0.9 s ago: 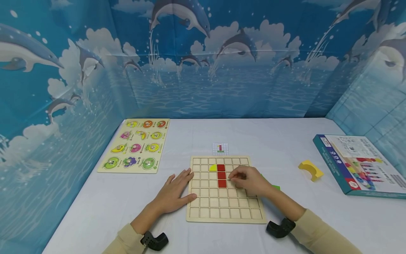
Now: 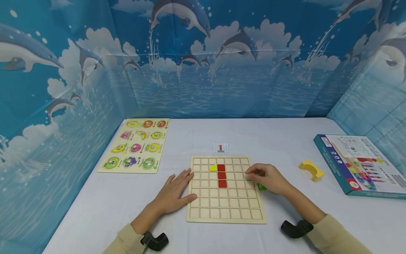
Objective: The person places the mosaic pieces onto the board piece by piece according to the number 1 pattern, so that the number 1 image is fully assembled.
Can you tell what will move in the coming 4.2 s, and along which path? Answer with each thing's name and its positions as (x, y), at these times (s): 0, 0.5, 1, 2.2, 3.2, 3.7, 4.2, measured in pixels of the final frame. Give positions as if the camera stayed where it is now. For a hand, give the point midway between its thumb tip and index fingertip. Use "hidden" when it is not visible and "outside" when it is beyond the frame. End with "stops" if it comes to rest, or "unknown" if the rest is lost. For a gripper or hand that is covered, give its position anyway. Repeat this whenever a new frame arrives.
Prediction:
green square mosaic tile: (260, 178) (260, 178) (259, 178) (261, 177) (252, 181) (244, 183) (233, 186)
right hand: (253, 175) (263, 169) (265, 174) (267, 173) (258, 178) (250, 180) (239, 183)

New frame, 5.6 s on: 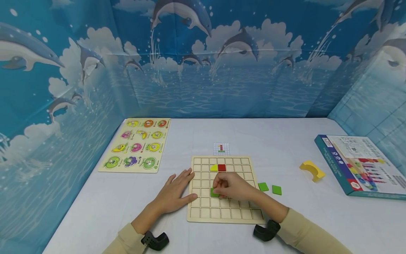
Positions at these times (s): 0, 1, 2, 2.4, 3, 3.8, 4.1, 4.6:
right hand: (219, 191) (219, 192) (226, 192) (235, 190) (250, 186) (265, 179) (265, 184) (265, 187)

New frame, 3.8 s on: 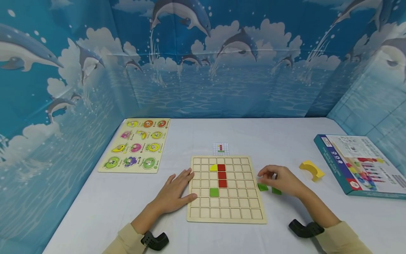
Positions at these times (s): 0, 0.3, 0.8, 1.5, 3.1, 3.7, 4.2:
green square mosaic tile: (263, 187) (261, 186) (262, 185) (264, 186) (244, 192) (235, 193) (228, 193)
right hand: (264, 179) (265, 183) (265, 187) (267, 183) (247, 186) (237, 189) (230, 189)

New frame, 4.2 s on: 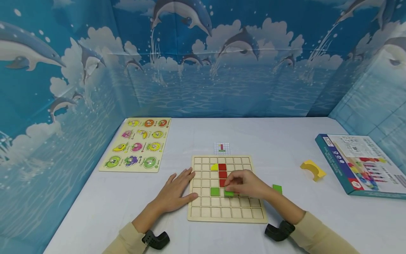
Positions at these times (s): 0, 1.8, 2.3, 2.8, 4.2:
right hand: (231, 189) (227, 191) (228, 190) (238, 189) (269, 180)

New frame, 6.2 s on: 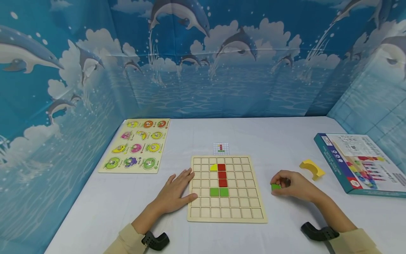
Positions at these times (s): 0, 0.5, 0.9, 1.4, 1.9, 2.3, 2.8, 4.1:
green square mosaic tile: (276, 187) (273, 185) (268, 186) (260, 186) (250, 187) (243, 188) (237, 189) (233, 191)
right hand: (277, 187) (274, 186) (270, 187) (261, 188) (251, 189) (245, 190) (238, 192) (235, 194)

